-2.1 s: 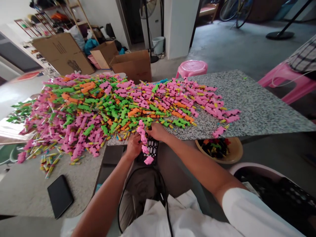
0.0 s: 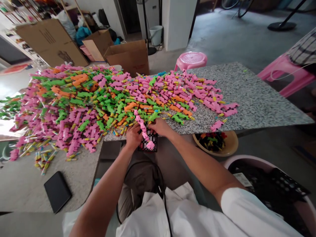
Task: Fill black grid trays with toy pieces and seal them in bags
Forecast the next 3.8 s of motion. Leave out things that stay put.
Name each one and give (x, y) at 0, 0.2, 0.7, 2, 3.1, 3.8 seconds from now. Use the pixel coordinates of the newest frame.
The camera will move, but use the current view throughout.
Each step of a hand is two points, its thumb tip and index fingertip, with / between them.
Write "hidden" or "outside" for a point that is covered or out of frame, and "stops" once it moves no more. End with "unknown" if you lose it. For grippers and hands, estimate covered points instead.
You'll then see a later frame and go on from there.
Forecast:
green toy piece: (153, 118) (148, 120) (146, 121) hidden hidden hidden
left hand: (143, 131)/(145, 128) (144, 131)/(145, 129) (142, 133)/(144, 131) (141, 135)/(143, 135) stops
right hand: (148, 126)/(149, 128) (147, 127)/(148, 129) (151, 126)/(150, 124) (149, 137)/(148, 138) (148, 133)/(145, 135) (148, 132)/(146, 133)

